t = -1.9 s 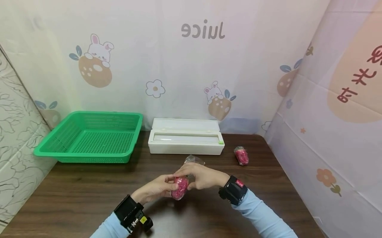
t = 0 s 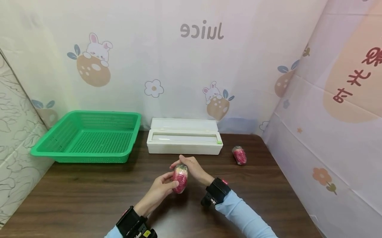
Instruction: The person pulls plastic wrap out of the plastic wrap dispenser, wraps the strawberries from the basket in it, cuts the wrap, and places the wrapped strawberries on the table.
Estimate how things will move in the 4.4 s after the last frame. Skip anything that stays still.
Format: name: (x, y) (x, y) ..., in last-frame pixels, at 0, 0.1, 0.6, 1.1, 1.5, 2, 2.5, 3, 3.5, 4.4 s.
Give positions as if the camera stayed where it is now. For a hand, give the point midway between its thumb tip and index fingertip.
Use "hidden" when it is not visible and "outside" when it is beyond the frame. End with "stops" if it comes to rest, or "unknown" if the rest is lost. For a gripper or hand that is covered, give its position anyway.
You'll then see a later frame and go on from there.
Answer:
plastic-wrapped strawberry: (180, 178) (180, 176) (183, 173) (183, 173) (184, 173) (176, 164) (184, 165) (229, 159) (227, 152) hidden
left hand: (183, 177) (182, 175) (185, 173) (185, 174) (185, 173) (178, 163) (182, 164) (181, 175) (179, 181) unknown
right hand: (181, 162) (181, 160) (187, 158) (188, 160) (187, 156) (188, 162) (189, 166) (233, 163) (234, 156) unknown

